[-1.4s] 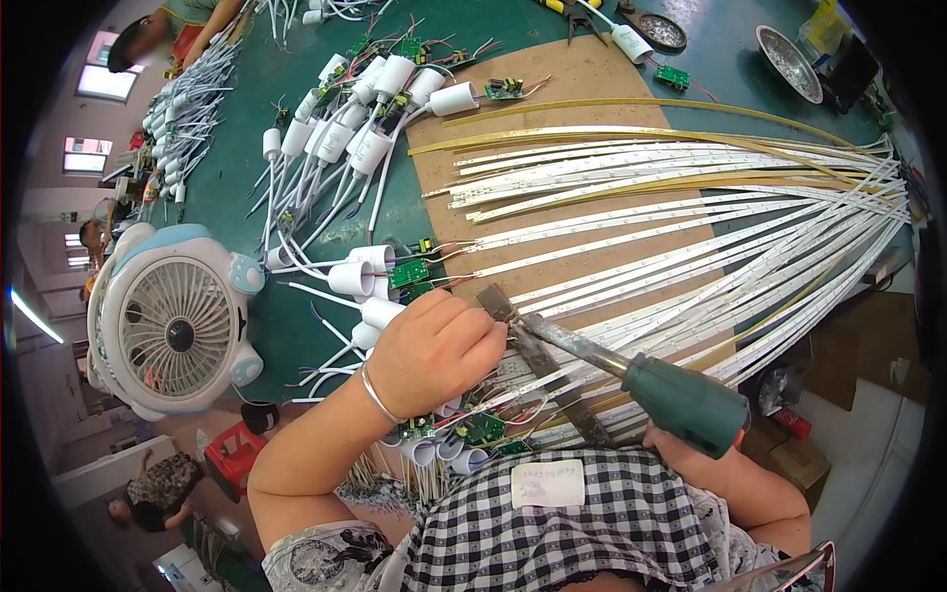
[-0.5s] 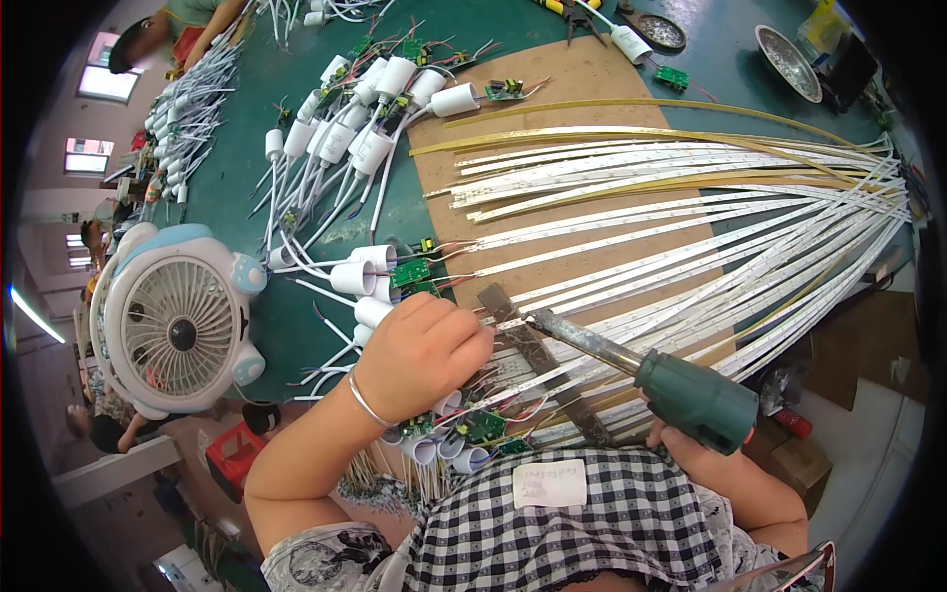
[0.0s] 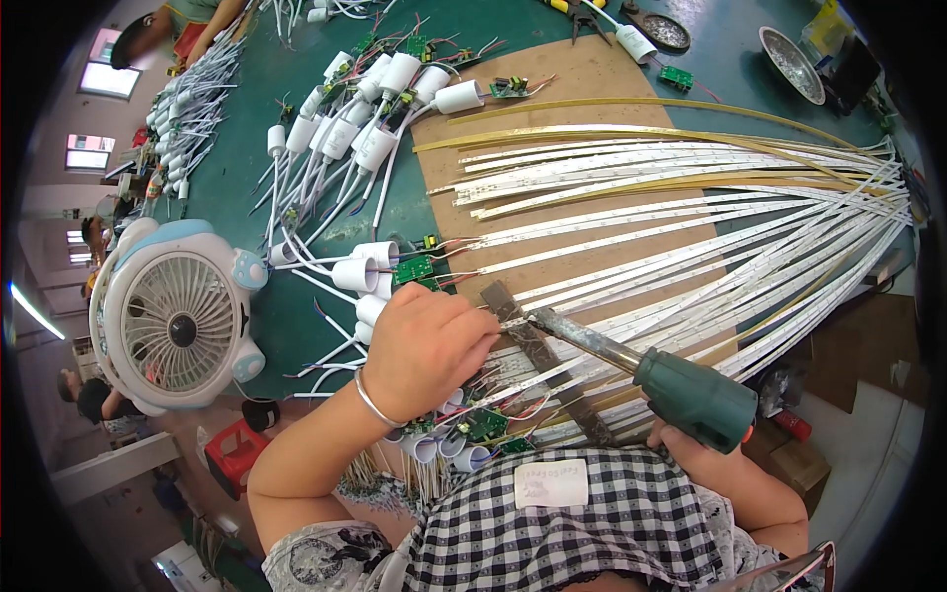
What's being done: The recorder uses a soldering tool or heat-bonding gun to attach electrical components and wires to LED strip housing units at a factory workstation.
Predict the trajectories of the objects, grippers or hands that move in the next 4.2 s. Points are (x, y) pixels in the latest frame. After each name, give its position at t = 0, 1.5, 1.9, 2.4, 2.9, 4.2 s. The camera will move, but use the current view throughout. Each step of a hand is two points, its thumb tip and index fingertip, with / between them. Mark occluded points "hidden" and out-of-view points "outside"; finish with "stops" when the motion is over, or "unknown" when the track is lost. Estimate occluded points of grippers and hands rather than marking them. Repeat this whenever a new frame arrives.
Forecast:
green soldering gun: (663, 376) (710, 320) (653, 388) (640, 384) (647, 380) hidden
left hand: (484, 341)/(488, 331) (488, 330)/(492, 322) (487, 326)/(492, 321) (489, 328)/(495, 321) (490, 325)/(494, 321) (486, 363)/(473, 345)
right hand: (654, 446)/(649, 407) (669, 409)/(652, 344) (652, 440)/(638, 412) (647, 436)/(633, 403) (654, 423)/(643, 408) unknown

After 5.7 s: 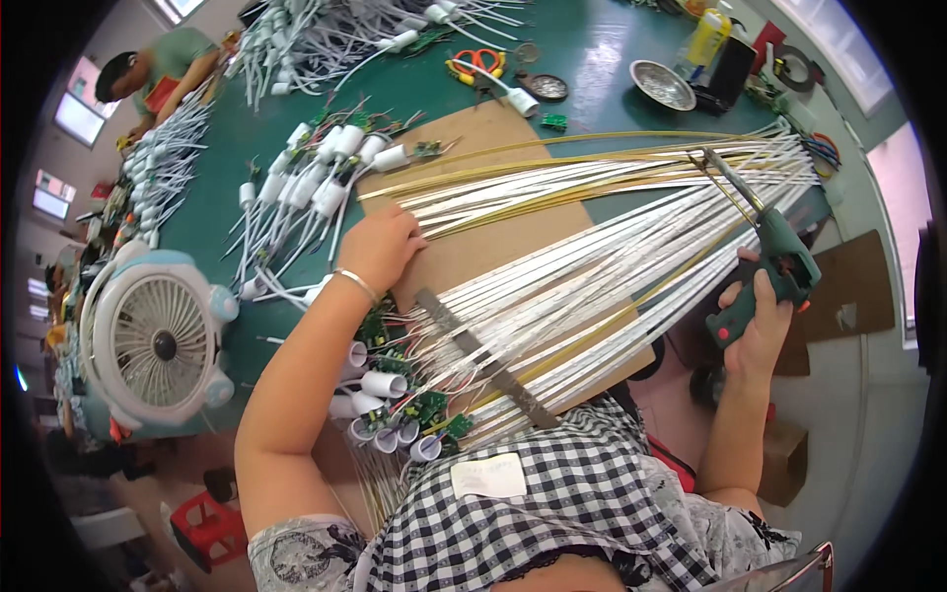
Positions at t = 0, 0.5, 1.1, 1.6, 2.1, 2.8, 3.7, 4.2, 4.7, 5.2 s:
green soldering gun: (774, 237) (761, 212) (676, 201) (672, 203) (662, 205) (664, 210) (664, 216) (675, 218) (673, 215) (648, 215)
white lamp socket with cable and circuit board: (329, 197) (329, 197) (329, 197) (329, 197) (329, 197) (329, 197) (329, 197) (301, 164) (300, 218) (303, 267)
white LED strip with yellow backing: (592, 192) (566, 235) (534, 242) (542, 253) (538, 255) (545, 249) (559, 245) stops
left hand: (420, 239)/(412, 234) (425, 329)/(422, 318) (407, 318)/(404, 307) (417, 323)/(407, 316) (412, 329)/(415, 318) (429, 336)/(421, 335) (411, 299)/(405, 279) (305, 182)/(294, 158) (345, 266)/(346, 237) (373, 247)/(369, 240)
right hand: (763, 272)/(764, 246) (751, 258)/(749, 225) (674, 258)/(666, 217) (668, 261)/(665, 221) (663, 265)/(659, 222) (661, 268)/(657, 227) (664, 269)/(658, 239) (668, 272)/(663, 243) (666, 268)/(663, 234) (649, 272)/(643, 237)

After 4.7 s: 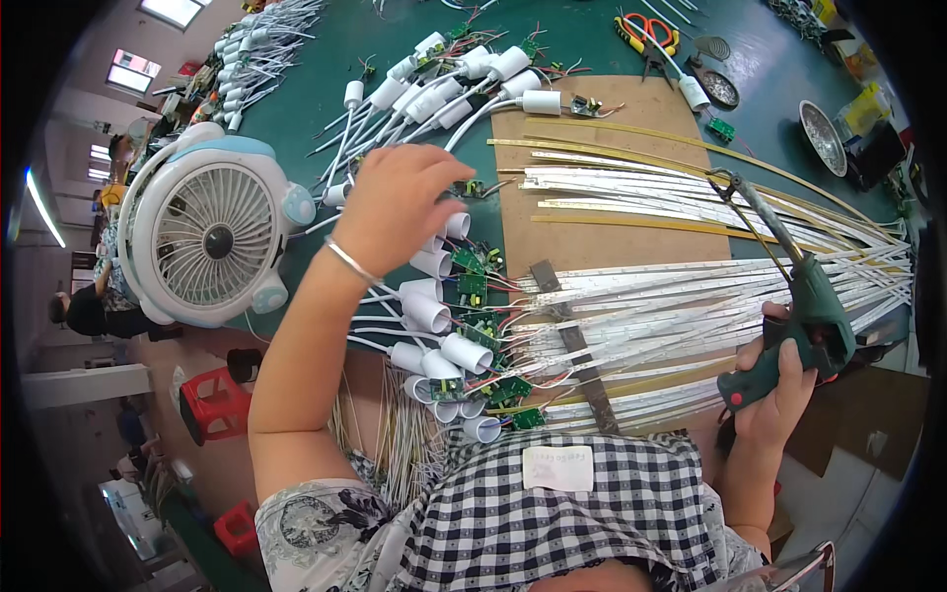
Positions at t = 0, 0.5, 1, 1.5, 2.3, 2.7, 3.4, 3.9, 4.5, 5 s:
green soldering gun: (811, 287) (791, 277) (739, 315) (689, 365) (695, 353) (690, 362) (684, 346) (664, 359) (653, 360) (666, 362)
white lamp socket with cable and circuit board: (413, 137) (401, 191) (414, 264) (414, 276) (430, 284) (420, 279) stops
left hand: (454, 205)/(465, 173) (488, 191)/(485, 181) (515, 310)/(519, 303) (516, 308)/(518, 307) (532, 313)/(533, 311) (526, 307)/(524, 302) (519, 292)/(521, 292) stops
right hand: (787, 339)/(792, 299) (773, 337)/(776, 294) (725, 384)/(726, 332) (684, 421)/(681, 369) (688, 407)/(688, 355) (681, 416)/(686, 362) (676, 403)/(679, 348) (652, 415)/(656, 377) (645, 419)/(646, 389) (649, 417)/(647, 388)

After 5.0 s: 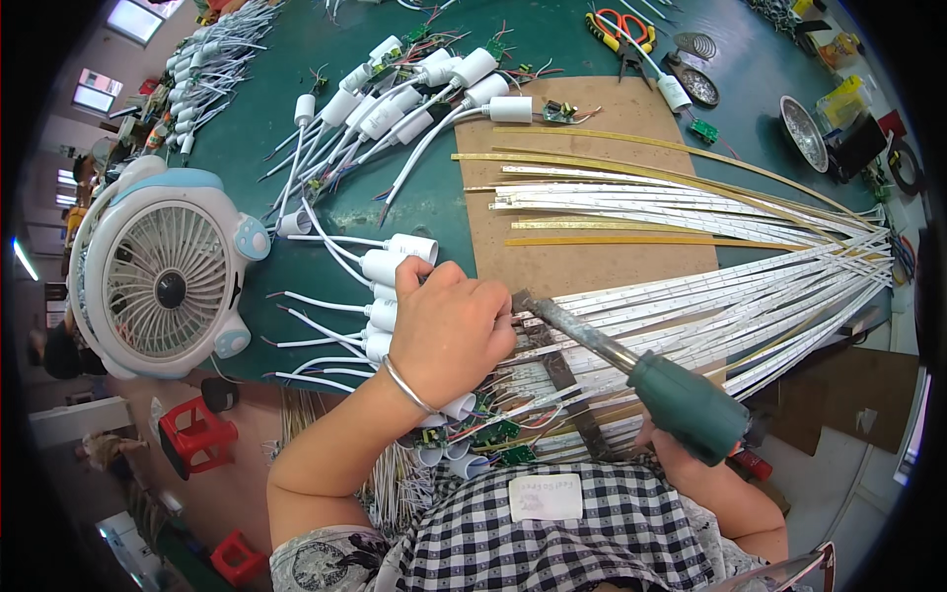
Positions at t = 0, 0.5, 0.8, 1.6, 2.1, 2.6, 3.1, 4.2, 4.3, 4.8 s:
green soldering gun: (654, 380) (653, 382) (646, 381) (661, 382) (612, 221) (594, 231) (600, 228) hidden hidden (598, 230)
right hand: (639, 437)/(637, 409) (644, 444)/(644, 413) (641, 441)/(640, 412) (642, 441)/(643, 400) (609, 312)/(601, 245) (579, 333)/(585, 258) (589, 319)/(586, 255) unknown

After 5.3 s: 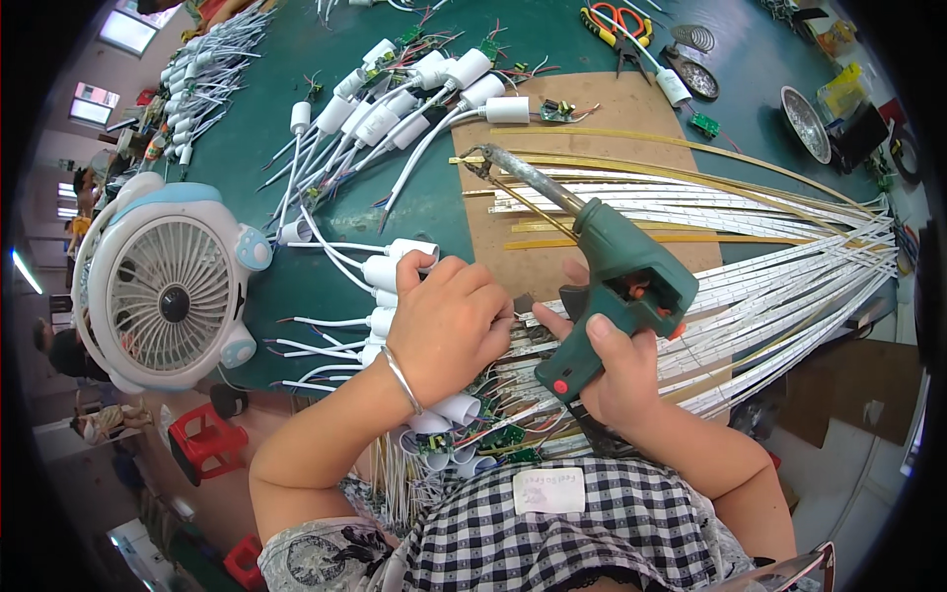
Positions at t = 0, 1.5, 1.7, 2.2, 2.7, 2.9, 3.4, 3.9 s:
green soldering gun: (601, 232) (658, 397) (658, 396) (689, 398) (718, 376) (720, 365) (754, 364) (772, 357)
white lamp socket with cable and circuit board: (507, 110) (507, 110) (507, 110) (507, 110) (507, 110) (507, 110) (507, 110) (485, 107)
left hand: (497, 323)/(495, 319) (503, 320)/(503, 321) (503, 320)/(503, 320) (501, 320)/(503, 321) (500, 318)/(500, 319) (505, 320)/(499, 321) (404, 162)/(389, 159) (569, 116)/(557, 107)
right hand: (585, 323)/(587, 261) (654, 425)/(644, 408) (652, 428)/(644, 410) (660, 435)/(658, 403) (681, 425)/(685, 380) (688, 422)/(698, 363) (721, 424)/(729, 364) (739, 409)/(750, 357)

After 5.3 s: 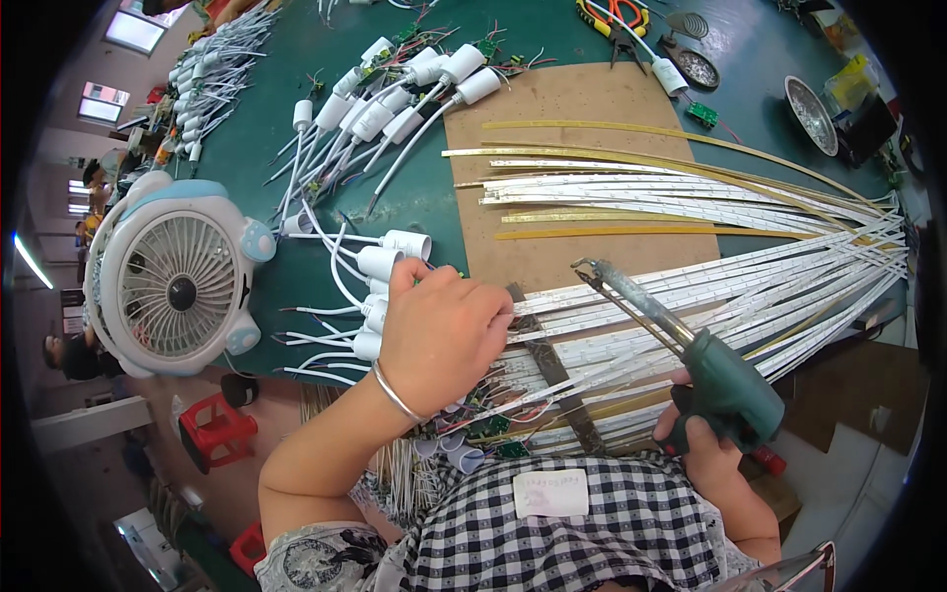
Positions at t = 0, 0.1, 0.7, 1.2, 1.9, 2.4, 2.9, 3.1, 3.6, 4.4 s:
green soldering gun: (709, 360) (702, 361) (669, 383) (647, 384) (644, 384) (650, 386) (640, 385) (637, 384) (639, 381) (656, 381)
right hand: (682, 417)/(679, 371) (678, 421)/(672, 376) (648, 439)/(646, 403) (635, 436)/(630, 407) (636, 437)/(630, 407) (634, 441)/(628, 414) (632, 440)/(630, 407) (632, 440)/(628, 407) (630, 441)/(628, 408) (638, 442)/(640, 411)

